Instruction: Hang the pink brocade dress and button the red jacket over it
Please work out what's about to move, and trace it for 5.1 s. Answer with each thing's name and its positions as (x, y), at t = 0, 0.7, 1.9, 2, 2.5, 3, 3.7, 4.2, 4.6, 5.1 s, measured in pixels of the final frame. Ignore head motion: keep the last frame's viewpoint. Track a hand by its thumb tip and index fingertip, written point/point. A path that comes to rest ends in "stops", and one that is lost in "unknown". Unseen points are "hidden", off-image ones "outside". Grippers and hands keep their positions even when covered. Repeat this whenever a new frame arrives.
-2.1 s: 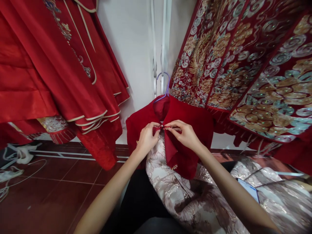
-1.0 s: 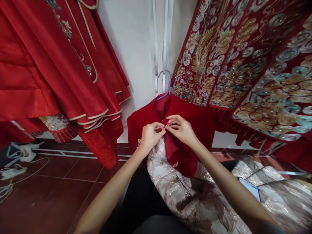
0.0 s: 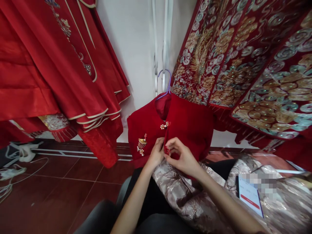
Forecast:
left hand: (165, 146)/(169, 141) (144, 142)/(142, 138) (147, 140)/(147, 138) (147, 139)/(147, 137) (147, 137)/(144, 130) (136, 157)/(138, 155) (146, 163)/(144, 158) stops
right hand: (167, 154)/(168, 147) (154, 144)/(154, 140) (150, 138)/(151, 137) (150, 137)/(151, 137) (151, 136)/(151, 136) (167, 156)/(167, 157) (160, 163)/(159, 161) (150, 158)/(147, 157) (151, 158)/(148, 157) (153, 158)/(152, 157)

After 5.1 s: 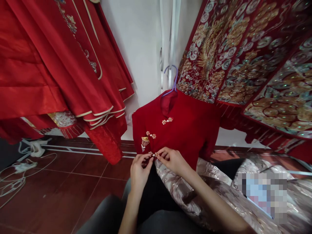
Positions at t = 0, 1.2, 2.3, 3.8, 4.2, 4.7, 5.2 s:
red jacket with floral clasps: (175, 127) (176, 128) (178, 127) (177, 111) (145, 147) stops
pink brocade dress: (186, 194) (186, 194) (186, 194) (188, 166) (186, 168) (188, 169) (183, 171)
left hand: (151, 158)/(152, 154) (152, 137)/(153, 137) (172, 123)/(171, 122) (147, 108)/(141, 112) (144, 102)/(140, 110) (144, 102)/(140, 111) (134, 119)/(134, 129)
right hand: (159, 156)/(158, 154) (171, 162)/(170, 159) (186, 161)/(181, 156) (199, 110)/(207, 106) (205, 113)/(198, 119) (214, 116)/(210, 113) (209, 131)/(207, 132)

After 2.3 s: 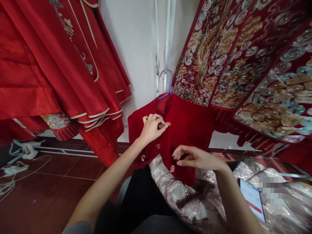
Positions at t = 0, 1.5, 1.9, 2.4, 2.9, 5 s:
red jacket with floral clasps: (173, 130) (172, 115) (139, 149) stops
pink brocade dress: (182, 195) (179, 169) (177, 171) (179, 172) (175, 174) (180, 172)
left hand: (167, 126)/(165, 126) (143, 111)/(137, 114) (140, 105)/(135, 113) (140, 105)/(135, 114) (130, 122)/(130, 131) unknown
right hand: (179, 164)/(175, 159) (193, 114)/(201, 110) (199, 116)/(193, 122) (208, 120)/(205, 117) (203, 134)/(201, 135) (193, 111)/(192, 106)

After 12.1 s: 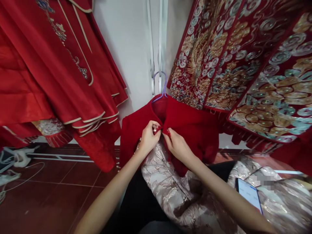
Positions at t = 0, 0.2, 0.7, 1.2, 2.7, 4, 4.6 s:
red jacket with floral clasps: (172, 128) (174, 130) (172, 129) (170, 129) (168, 132) stops
left hand: (160, 129)/(160, 126) (160, 131)/(162, 125) (161, 133)/(158, 131) (163, 135)/(163, 131) (164, 153)/(166, 148) (144, 144)/(147, 140) (150, 146)/(148, 139)
right hand: (165, 135)/(164, 137) (180, 132)/(180, 123) (168, 135)/(164, 132) (168, 130)/(164, 128) (167, 159)/(164, 152) (150, 143)/(153, 143) (152, 142)/(154, 143)

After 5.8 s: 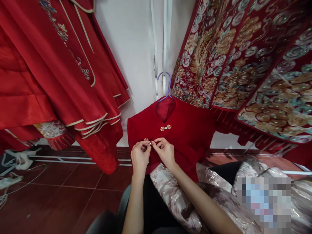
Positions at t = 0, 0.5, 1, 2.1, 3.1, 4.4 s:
left hand: (149, 145)/(150, 143) (146, 162)/(148, 160) (146, 165)/(152, 161) (150, 160)/(150, 159) (152, 165)/(151, 162) (149, 141)/(152, 142)
right hand: (153, 142)/(155, 142) (169, 161)/(168, 160) (167, 168)/(169, 165) (154, 158)/(152, 157) (155, 164)/(155, 160) (167, 170)/(166, 164)

